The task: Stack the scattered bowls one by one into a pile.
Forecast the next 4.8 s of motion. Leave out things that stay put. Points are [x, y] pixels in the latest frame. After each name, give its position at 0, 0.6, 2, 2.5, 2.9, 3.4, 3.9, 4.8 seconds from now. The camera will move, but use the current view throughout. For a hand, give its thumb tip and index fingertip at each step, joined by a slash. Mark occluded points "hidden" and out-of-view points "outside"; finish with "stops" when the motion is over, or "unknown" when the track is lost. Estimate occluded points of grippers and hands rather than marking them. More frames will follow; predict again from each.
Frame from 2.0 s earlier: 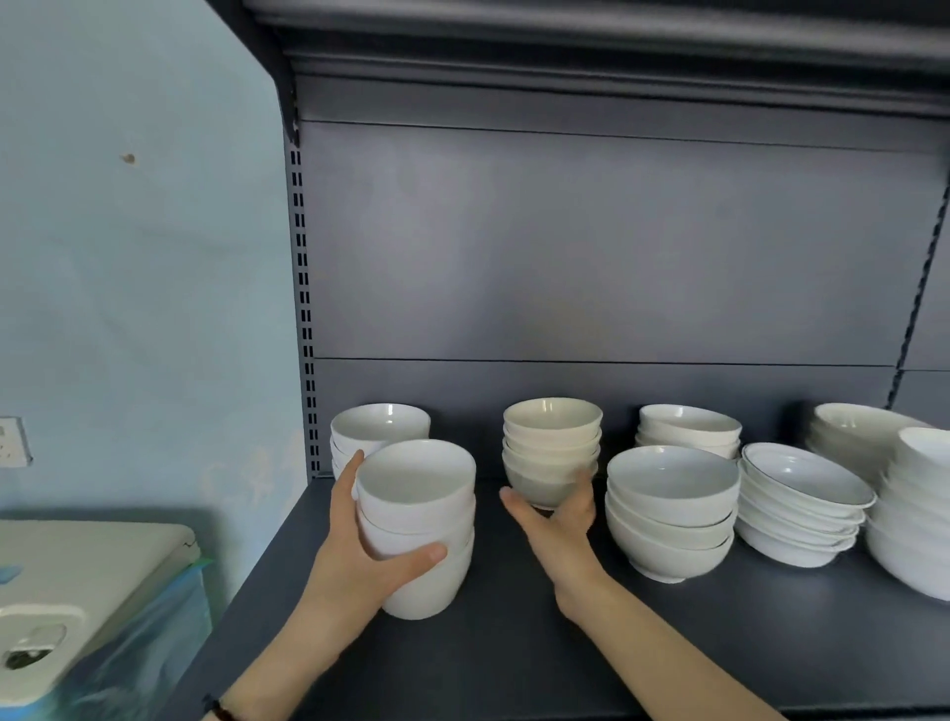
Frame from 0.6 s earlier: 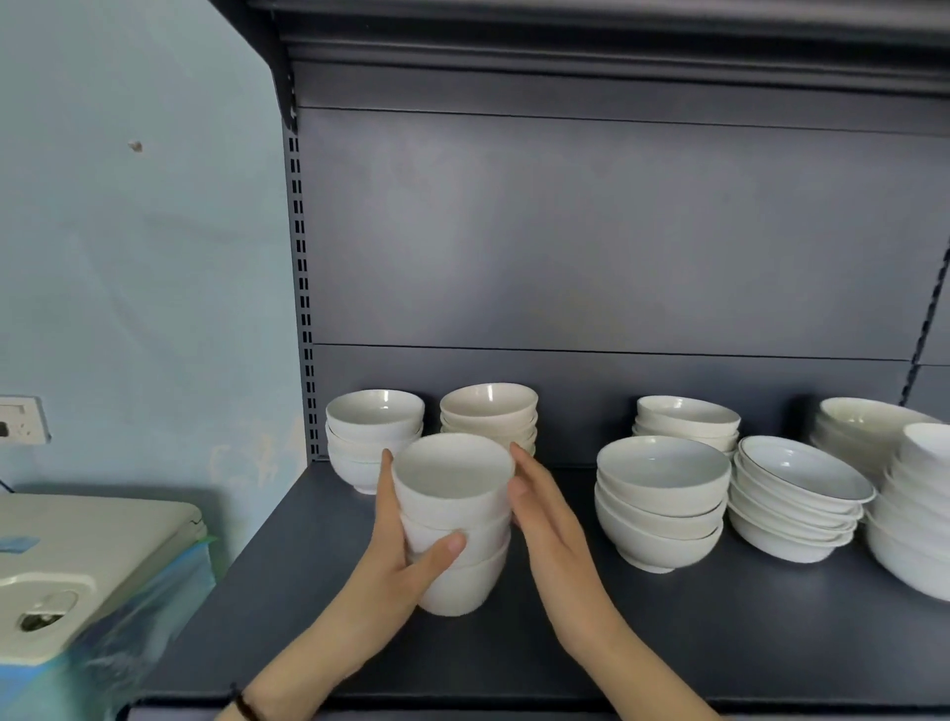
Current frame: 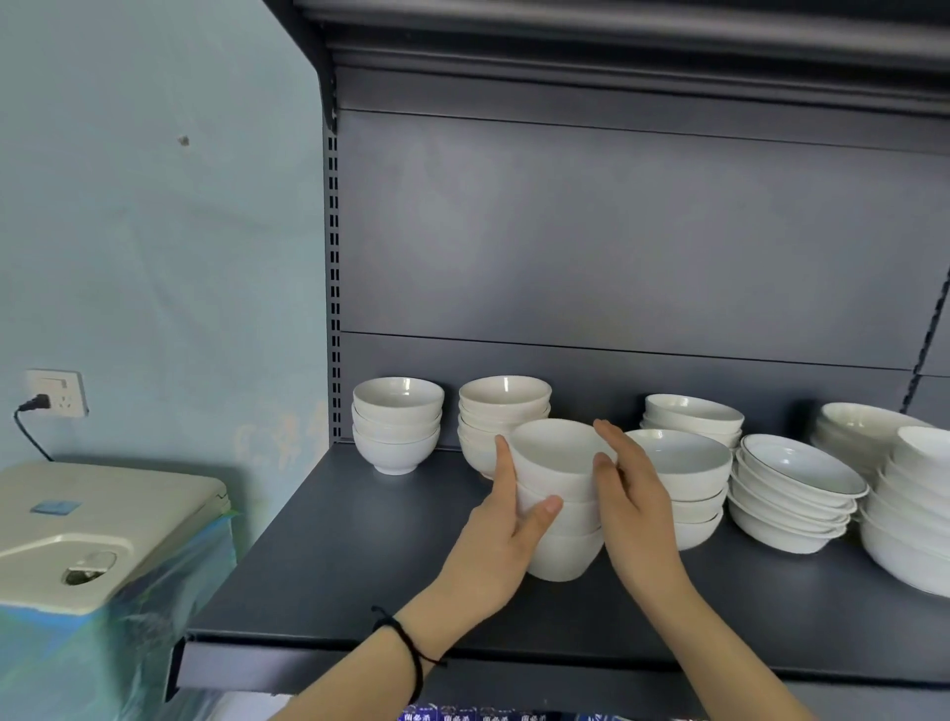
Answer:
stack of three white footed bowls: [684, 485] [684, 485] [684, 475] [691, 477] [704, 485] [751, 515] [777, 507] [427, 315]
left hand: [555, 493]/[501, 426] [475, 463]/[454, 437] [505, 426]/[481, 405] [524, 449]/[487, 427] [511, 485]/[508, 495] [696, 594]/[651, 522] [728, 555]/[679, 467] [409, 340]/[407, 301]
right hand: [600, 456]/[591, 418] [632, 461]/[621, 437] [663, 547]/[709, 441] [664, 548]/[712, 454] [682, 552]/[722, 460] [736, 586]/[743, 463] [756, 581]/[770, 455] [424, 345]/[475, 255]

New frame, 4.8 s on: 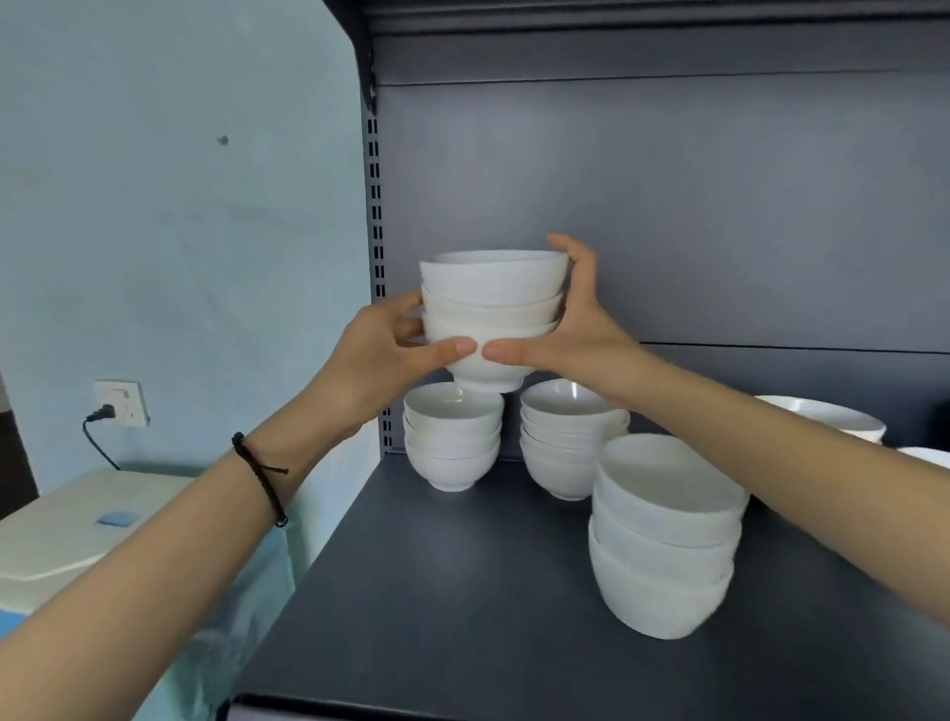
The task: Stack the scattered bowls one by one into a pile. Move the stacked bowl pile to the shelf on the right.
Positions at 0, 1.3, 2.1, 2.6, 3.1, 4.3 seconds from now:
stack of three white footed bowls: [493, 315] [446, 377] [448, 377] [447, 377] [445, 383] [440, 354]
stack of three white footed bowls: [453, 437] [453, 437] [446, 448] [448, 454] [443, 466] [436, 463]
left hand: [468, 345]/[464, 299] [426, 407]/[425, 357] [397, 372]/[434, 375] [394, 386]/[419, 386] [396, 385]/[412, 368] [382, 365]/[404, 337]
right hand: [485, 350]/[543, 239] [435, 409]/[495, 329] [476, 384]/[512, 375] [472, 380]/[494, 375] [482, 380]/[479, 371] [478, 372]/[513, 328]

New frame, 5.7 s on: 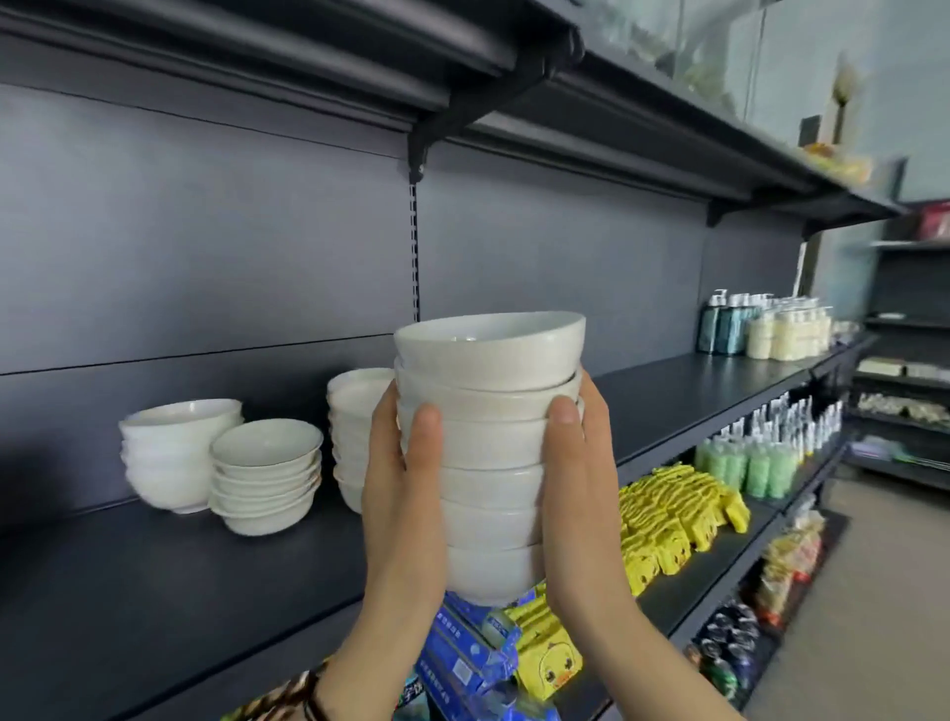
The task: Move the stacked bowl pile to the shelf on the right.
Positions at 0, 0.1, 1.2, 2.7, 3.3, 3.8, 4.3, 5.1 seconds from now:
stack of three white footed bowls: [491, 391] [528, 372] [788, 315] [770, 318] [765, 324] [738, 322] [705, 318] [703, 317]
stack of three white footed bowls: [491, 531] [533, 487] [803, 366] [791, 343] [786, 347] [754, 346] [719, 341] [712, 338]
left hand: [427, 412]/[429, 368] [479, 391]/[478, 356] [788, 315]/[753, 307] [785, 319]/[755, 316] [786, 323]/[748, 322] [747, 321]/[721, 319] [714, 322]/[697, 320] [707, 346]/[695, 348]
right hand: [565, 410]/[556, 350] [597, 383]/[586, 337] [839, 314]/[807, 302] [793, 315]/[772, 308] [786, 325]/[762, 318] [755, 350]/[745, 316] [721, 340]/[709, 321] [727, 344]/[727, 345]

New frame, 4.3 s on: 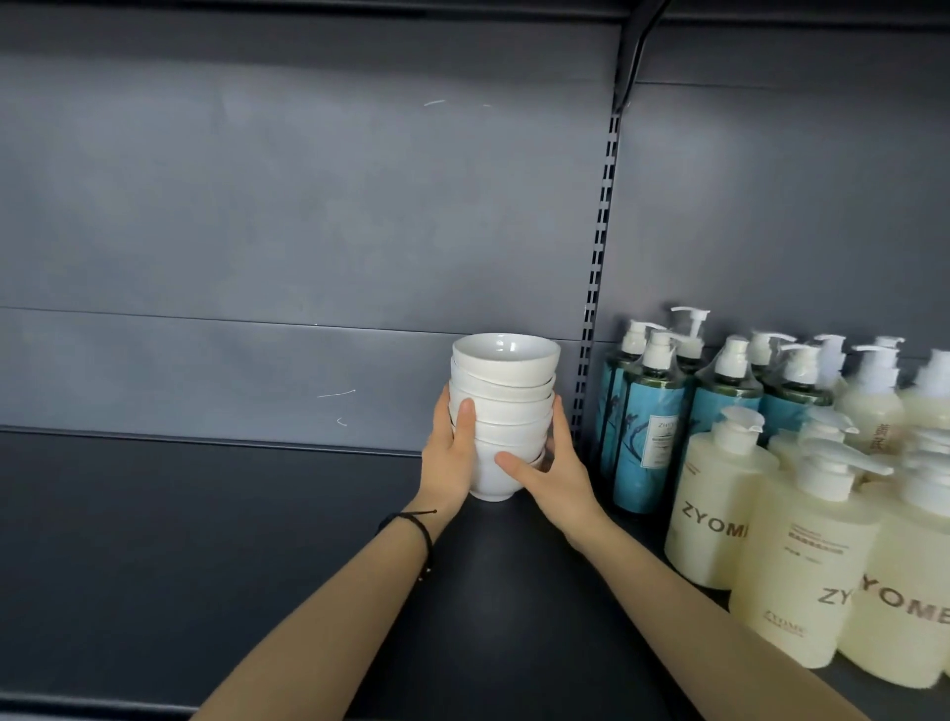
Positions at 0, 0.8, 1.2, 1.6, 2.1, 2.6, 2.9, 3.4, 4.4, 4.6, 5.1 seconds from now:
left hand: [466, 397]/[461, 378] [369, 458]/[363, 453] outside outside outside outside outside outside outside outside outside
right hand: [491, 458]/[548, 392] [440, 476]/[458, 481] outside outside outside outside outside outside outside outside outside

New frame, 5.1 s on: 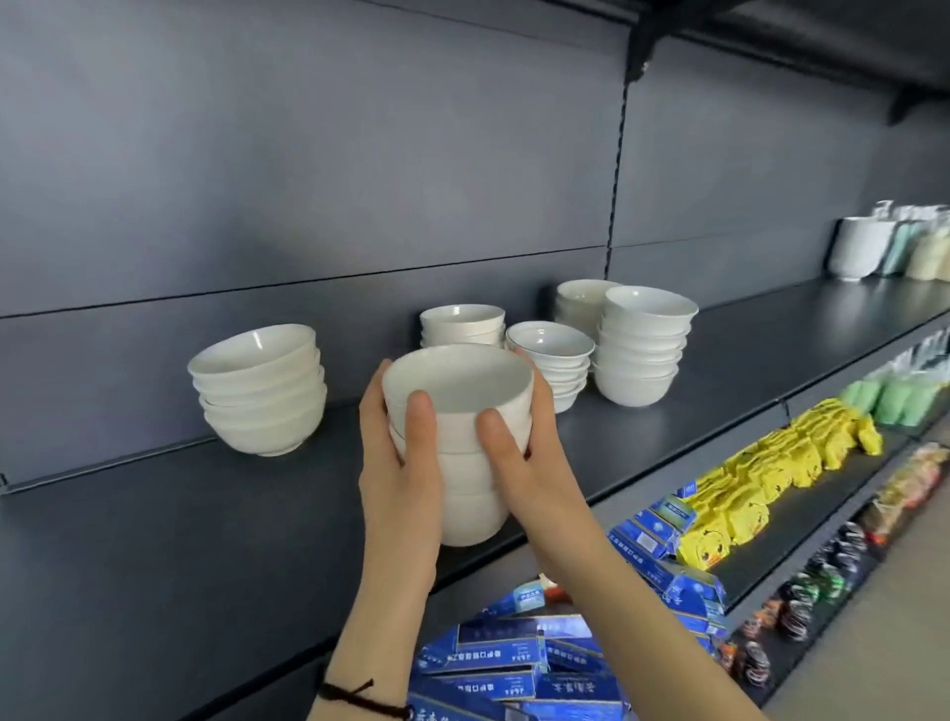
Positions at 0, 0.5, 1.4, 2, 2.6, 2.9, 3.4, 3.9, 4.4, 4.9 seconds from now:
stack of three deep white bowls: [462, 442] [799, 407] outside outside outside outside outside outside [940, 254] outside
left hand: [411, 400]/[392, 351] [814, 351]/[758, 334] outside outside outside outside outside outside/[939, 240] [930, 239]/[907, 243] outside
right hand: [476, 419]/[505, 344] [865, 387]/[836, 335] outside outside outside outside outside outside/[929, 241] [931, 248]/[909, 240] outside

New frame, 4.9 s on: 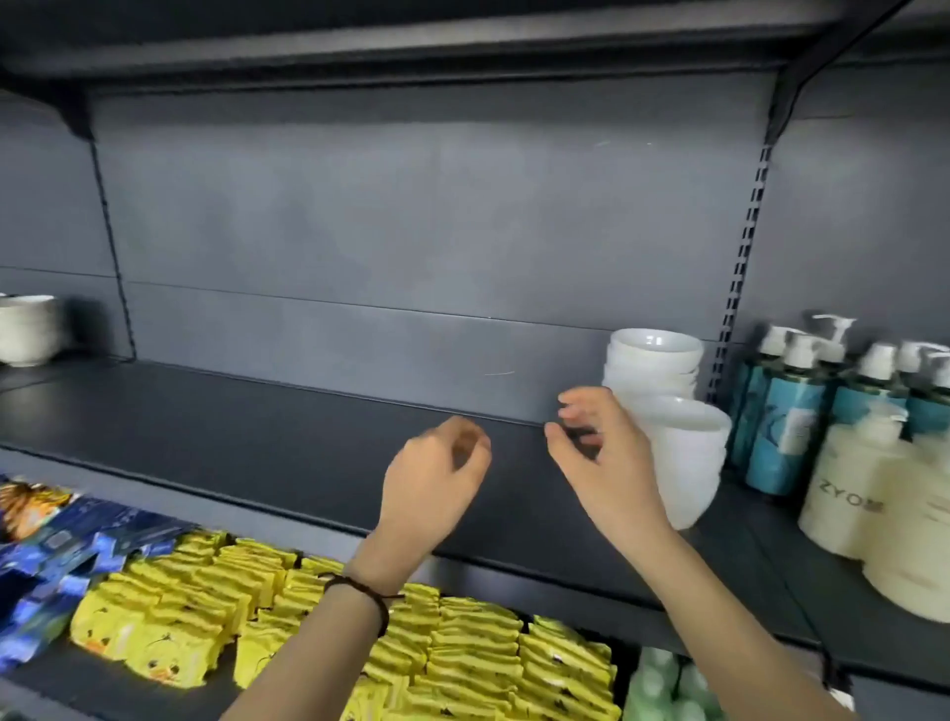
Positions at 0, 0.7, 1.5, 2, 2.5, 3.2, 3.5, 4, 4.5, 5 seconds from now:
left hand: [482, 439]/[484, 444] outside outside outside outside outside outside outside outside outside
right hand: [546, 428]/[558, 403] outside outside outside outside outside outside outside outside outside

